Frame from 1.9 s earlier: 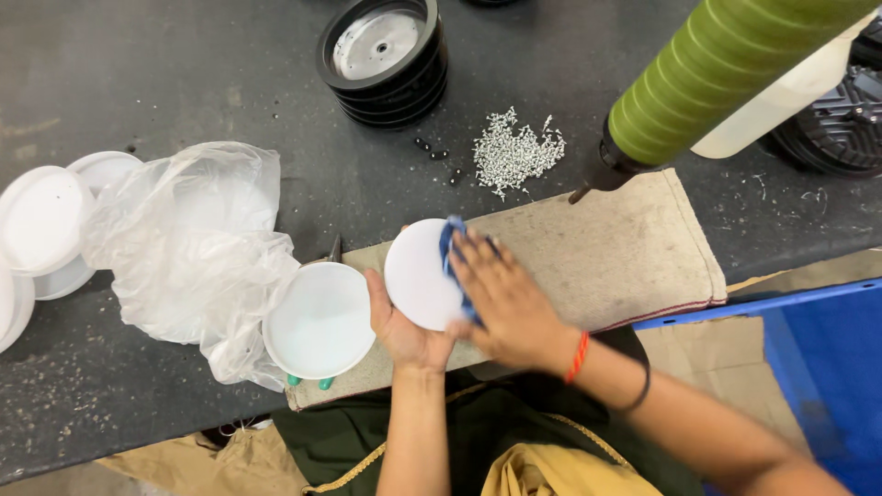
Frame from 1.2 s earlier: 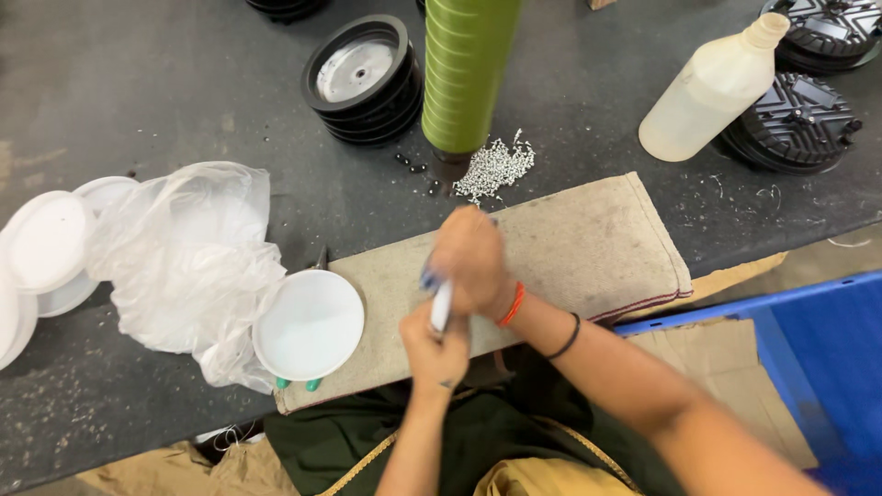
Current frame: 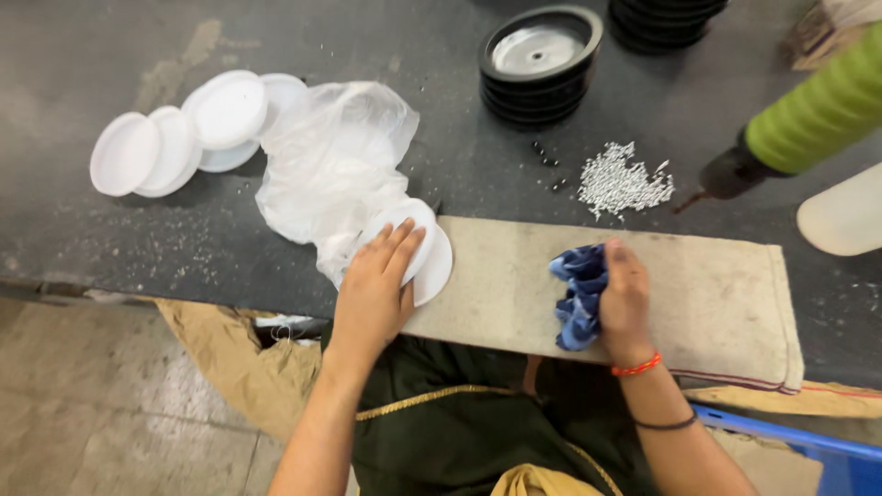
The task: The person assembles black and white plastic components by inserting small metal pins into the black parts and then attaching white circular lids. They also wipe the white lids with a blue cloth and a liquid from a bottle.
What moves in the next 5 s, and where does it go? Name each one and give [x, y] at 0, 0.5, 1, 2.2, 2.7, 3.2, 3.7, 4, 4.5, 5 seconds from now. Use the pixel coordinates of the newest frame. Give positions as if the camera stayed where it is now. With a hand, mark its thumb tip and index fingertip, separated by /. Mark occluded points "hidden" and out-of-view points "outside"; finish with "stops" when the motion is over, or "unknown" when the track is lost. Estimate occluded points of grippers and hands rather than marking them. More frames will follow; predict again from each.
blue patterned cloth: [579, 295] [583, 305] [592, 305] [758, 364] [630, 331] [668, 319] [698, 355] [669, 379] [665, 378] [682, 374]
white round plastic lid: [400, 241] [403, 247] [455, 249] [505, 287] stops
white round plastic lid: [425, 267] [425, 267] [425, 267] [631, 309] [664, 291] [643, 301] [664, 324] [663, 311] [664, 311] [658, 340]
left hand: [415, 282]/[421, 230] [402, 298]/[400, 262] [445, 286]/[457, 265] [622, 332]/[620, 307] [622, 355]/[645, 324] [640, 373]/[659, 332] [641, 374]/[669, 313] [644, 383]/[667, 315] [649, 376]/[664, 318] [621, 383]/[651, 333]
right hand: [613, 245]/[582, 262] [624, 257]/[595, 272] [644, 257]/[611, 271] [790, 356]/[788, 315] [663, 346]/[647, 322] [692, 359]/[680, 323] [748, 342]/[721, 322] [672, 352]/[669, 345] [668, 347]/[664, 343] [741, 328]/[703, 309]

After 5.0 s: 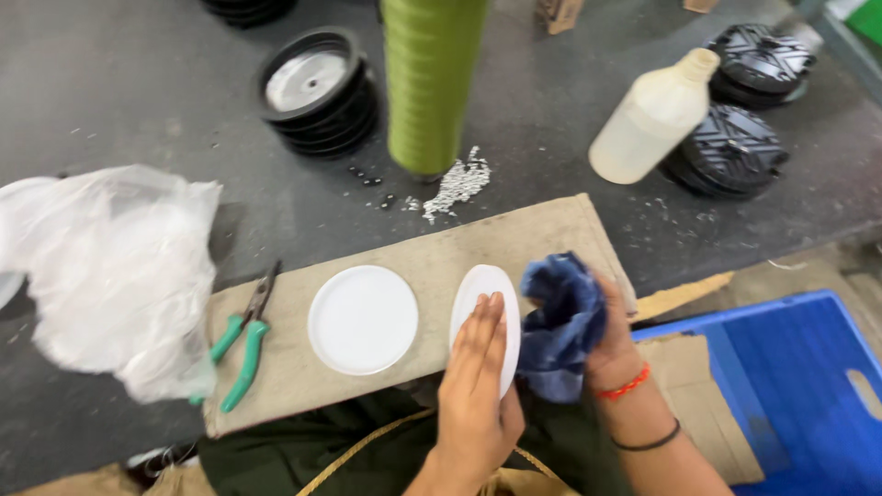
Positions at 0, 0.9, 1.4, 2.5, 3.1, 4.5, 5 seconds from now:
blue patterned cloth: [560, 324] [579, 285] [581, 272] [691, 69] [639, 201] [652, 44] [645, 210]
white round plastic lid: [485, 328] [358, 307] [355, 310] [195, 332] stops
translucent plastic bottle: [649, 121] [649, 121] [649, 121] [653, 132] [715, 116] [625, 122] [636, 116]
left hand: [495, 366]/[496, 313] [414, 342]/[357, 285] [411, 342]/[359, 253] [380, 369]/[349, 344] [405, 328]/[385, 307] stops
right hand: [588, 265]/[555, 261] [611, 241]/[577, 236] [613, 236]/[579, 233] [665, 71]/[694, 68] [768, 134]/[747, 110] [637, 36]/[665, 31] [712, 162]/[660, 142]

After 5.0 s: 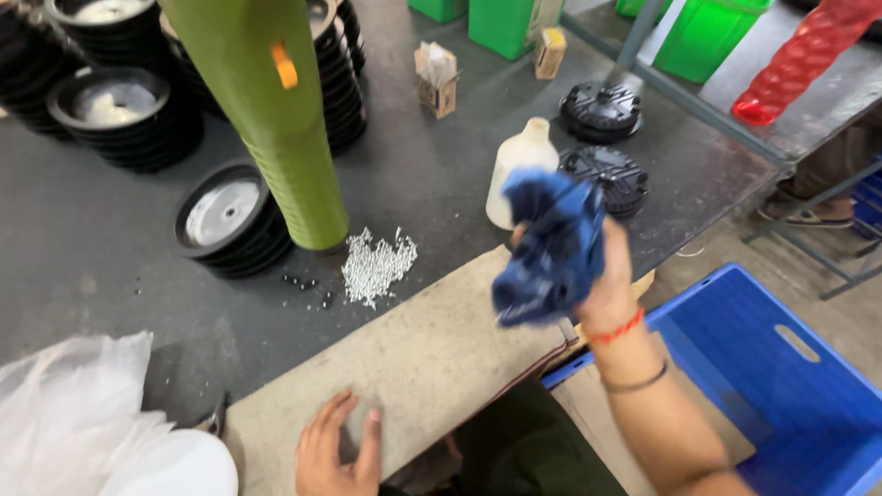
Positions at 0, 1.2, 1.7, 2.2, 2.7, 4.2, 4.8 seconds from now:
blue patterned cloth: [550, 248] [459, 408] [448, 433] [460, 418] [516, 290] [510, 295] [507, 297]
left hand: [374, 414]/[353, 398] [439, 472]/[401, 412] [430, 457]/[392, 413] [449, 434]/[423, 432] [291, 441]/[302, 410] outside/[264, 436] [280, 426]/[293, 397]
right hand: [584, 199]/[542, 193] [489, 371]/[472, 361] [483, 390]/[444, 385] [476, 388]/[438, 385] [525, 269]/[498, 261] [523, 267]/[489, 270] [519, 270]/[484, 270]

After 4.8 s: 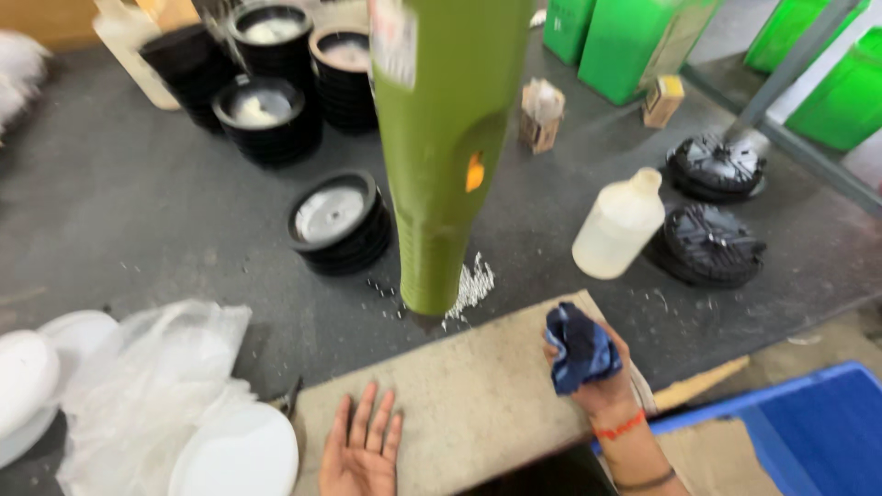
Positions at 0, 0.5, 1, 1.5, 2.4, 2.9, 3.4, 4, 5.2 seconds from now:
blue patterned cloth: [580, 347] [579, 348] [581, 350] [583, 348] [600, 314] [565, 356] [579, 346] [591, 375] [567, 360]
left hand: [334, 424]/[349, 398] [269, 470]/[308, 373] [220, 467]/[282, 386] outside/[269, 408] outside unknown
right hand: [598, 321]/[560, 313] [598, 321]/[559, 312] [598, 322]/[559, 316] [599, 320]/[563, 314] [611, 288]/[578, 289] [588, 327]/[564, 319] [598, 321]/[562, 312] [565, 339]/[540, 335] [562, 336]/[545, 322]

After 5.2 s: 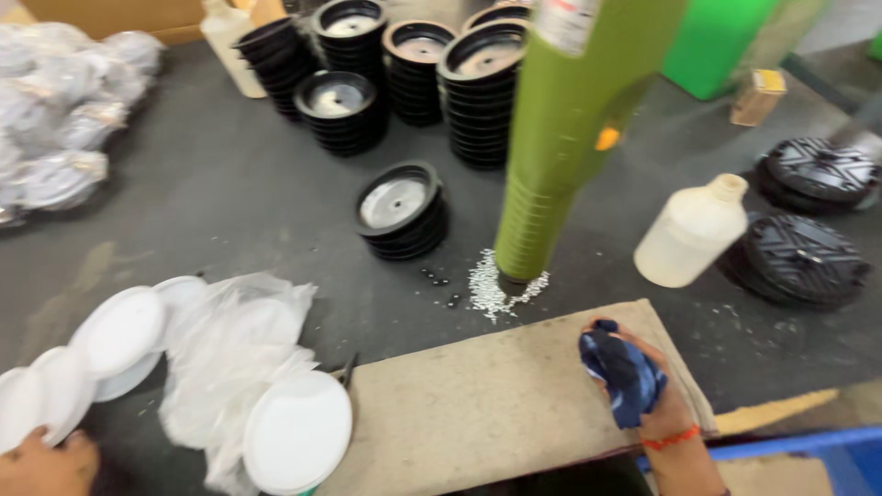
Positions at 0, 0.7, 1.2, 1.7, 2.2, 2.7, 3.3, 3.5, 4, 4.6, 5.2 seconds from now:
blue patterned cloth: [622, 372] [621, 374] [593, 369] [448, 384] [455, 372] [507, 355] [471, 386] [478, 392] stops
white round plastic lid: [16, 406] [272, 399] [444, 394] [483, 380] [478, 384] [476, 388] [457, 401] [458, 402] [450, 404] [451, 402] [457, 406]
right hand: [619, 347]/[600, 330] [612, 358]/[603, 330] [604, 336]/[590, 319] [442, 445]/[434, 379] [443, 441]/[437, 370] [491, 391]/[466, 367] [495, 405]/[476, 381] [473, 433]/[462, 397] [463, 446]/[460, 400] [465, 439]/[459, 395] [467, 437]/[457, 404]

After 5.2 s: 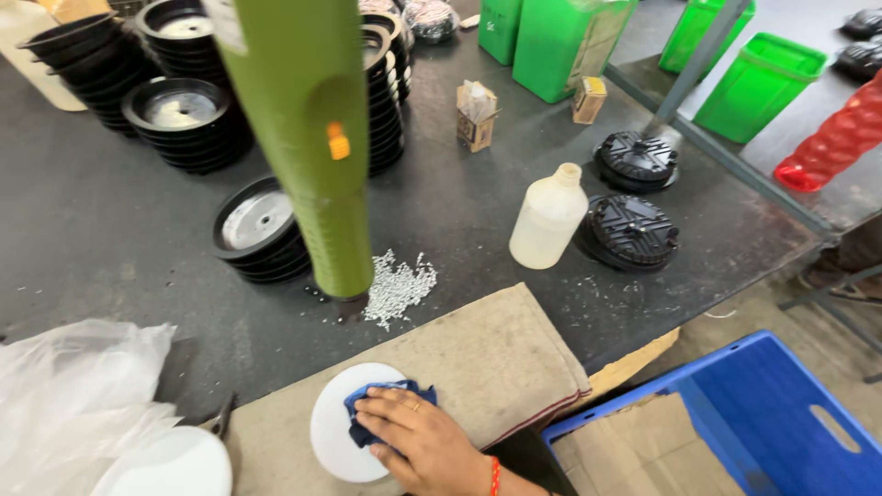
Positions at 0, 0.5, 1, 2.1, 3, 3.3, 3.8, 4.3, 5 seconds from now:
blue patterned cloth: [382, 408] [383, 404] [387, 372] [411, 413] [415, 400] [423, 412] [393, 385] [400, 364] [390, 363]
white round plastic lid: [362, 422] [364, 418] [376, 415] [385, 404] [380, 401] [378, 402] [373, 398] [383, 399] [378, 412]
left hand: outside/[238, 405] [280, 418]/[191, 380] [310, 413]/[301, 392] [328, 400]/[369, 369] [330, 405]/[360, 376] [326, 411]/[358, 379] [325, 408]/[356, 376] [338, 405]/[367, 374] [330, 417]/[362, 383]
right hand: [374, 451]/[361, 418] [377, 446]/[361, 414] [398, 384]/[385, 358] outside/[389, 415] [417, 432]/[388, 403] [412, 451]/[388, 420] [409, 417]/[386, 396] [422, 381]/[391, 365] [378, 411]/[357, 392]

